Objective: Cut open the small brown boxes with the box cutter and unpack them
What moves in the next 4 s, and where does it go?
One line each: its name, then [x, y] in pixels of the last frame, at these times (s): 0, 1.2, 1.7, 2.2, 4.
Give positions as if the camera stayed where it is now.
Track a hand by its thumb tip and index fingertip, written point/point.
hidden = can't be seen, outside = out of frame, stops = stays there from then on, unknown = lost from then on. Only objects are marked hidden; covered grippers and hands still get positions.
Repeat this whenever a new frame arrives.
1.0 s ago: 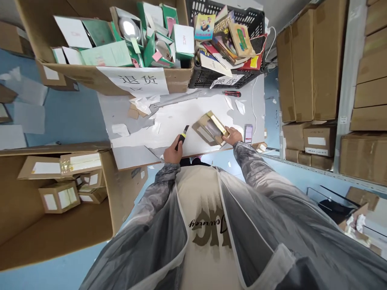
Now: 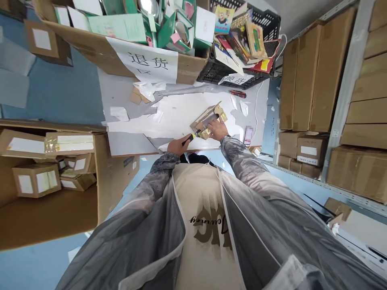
small brown cardboard box: [208, 122] [210, 134] [209, 135] [211, 130] [210, 129]
black and yellow box cutter: [189, 139] [181, 136] [180, 137] [185, 135] [192, 134]
left hand: [188, 140]/[187, 134] [179, 137]/[176, 130] [181, 147]/[177, 134] [184, 141]/[183, 130] unknown
right hand: [208, 135]/[206, 127] [206, 143]/[207, 139] [201, 143]/[199, 139] [206, 139]/[208, 132] [226, 123]/[220, 127]

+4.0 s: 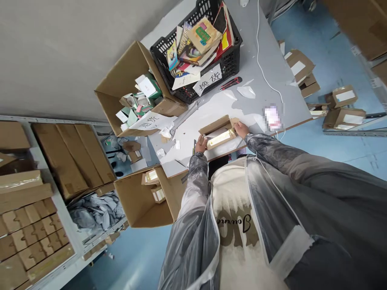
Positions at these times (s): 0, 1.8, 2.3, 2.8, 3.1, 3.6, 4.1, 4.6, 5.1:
small brown cardboard box: [219, 134] [219, 138] [220, 138] [221, 137] [220, 136] [221, 136] [222, 136] [216, 147] [216, 150]
black and yellow box cutter: [194, 147] [194, 147] [195, 149] [203, 142] [209, 139] [219, 155] [220, 160] [206, 167] [201, 175]
right hand: [231, 120]/[231, 125] [224, 138]/[229, 125] [221, 140]/[225, 132] [224, 139]/[225, 132] [222, 137]/[224, 132] [222, 136]/[224, 135] [224, 137]/[226, 133] [218, 141]/[204, 141] [216, 150]/[205, 143]

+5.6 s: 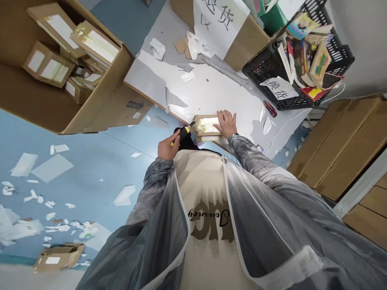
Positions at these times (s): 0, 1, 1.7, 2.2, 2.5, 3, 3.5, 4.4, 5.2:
small brown cardboard box: [209, 128] [208, 129] [210, 119] [204, 118] [202, 111] [213, 104] stops
black and yellow box cutter: [183, 134] [188, 142] [192, 133] [178, 125] [169, 122] [189, 101] [190, 107] [195, 90] [186, 100]
left hand: [179, 136]/[178, 131] [185, 148]/[185, 141] [187, 135]/[186, 129] [179, 130]/[173, 123] [172, 127]/[168, 117] [189, 107]/[189, 103] [191, 113]/[192, 110] [191, 99]/[194, 94] [184, 106]/[190, 101]
right hand: [212, 126]/[216, 112] [212, 124]/[216, 110] [217, 121]/[224, 116] [205, 128]/[199, 118] [203, 117]/[209, 106] [212, 110]/[221, 101] [209, 112]/[221, 103] [214, 107]/[222, 102] [212, 108]/[221, 101]

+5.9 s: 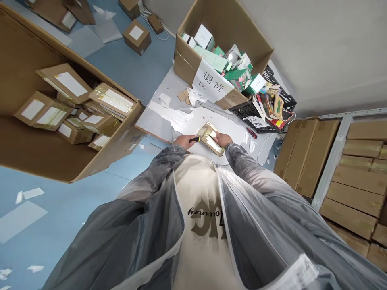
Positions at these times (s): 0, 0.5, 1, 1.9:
black and yellow box cutter: [194, 139] [193, 135] [195, 135] [181, 130]
left hand: [194, 141]/[196, 138] [191, 140]/[194, 135] [194, 139]/[194, 134] [178, 138]/[174, 127]
right hand: [212, 137]/[217, 132] [209, 139]/[215, 130] [211, 135]/[213, 131] [216, 147]/[221, 137]

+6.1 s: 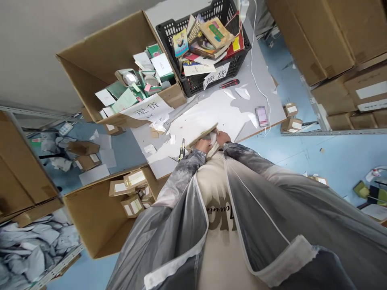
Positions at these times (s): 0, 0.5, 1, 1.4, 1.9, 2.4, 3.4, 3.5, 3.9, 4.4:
small brown cardboard box: [204, 141] [211, 137] [206, 131] stops
white foam wrapping sheet: [212, 142] [189, 131] [202, 136] [209, 141] [221, 120] [223, 111] [225, 94] stops
small pink book: hidden [193, 120] [205, 125] [221, 133] [253, 105] [262, 110] [237, 123] [236, 120] [231, 124] [241, 139]
left hand: [209, 146]/[210, 146] [186, 134]/[182, 137] [196, 138]/[194, 140] [205, 137]/[202, 140] [208, 116]/[204, 119] unknown
right hand: [213, 132]/[214, 135] [218, 123]/[219, 124] [220, 121]/[219, 116] [215, 138]/[219, 131] [265, 96]/[257, 105] [276, 99]/[267, 106] [244, 119]/[236, 119] [241, 115]/[235, 117] [240, 127]/[226, 129] [261, 143]/[247, 150]

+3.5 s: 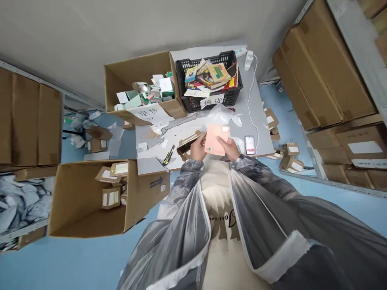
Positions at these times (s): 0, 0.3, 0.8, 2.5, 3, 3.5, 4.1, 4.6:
white foam wrapping sheet: [219, 116] [219, 116] [219, 116] [219, 116] [219, 116] [217, 121] [220, 138] [201, 153]
small pink book: [217, 140] [210, 142] [214, 157] hidden [190, 74] stops
left hand: [211, 138]/[206, 136] [213, 156]/[208, 147] [203, 156]/[209, 163] unknown
right hand: [214, 135]/[214, 137] [209, 144]/[202, 144] [219, 162]/[214, 168] [240, 122]/[227, 123] [245, 107]/[237, 114] [236, 122]/[233, 129] [219, 131]/[218, 133] [195, 146]/[205, 157]

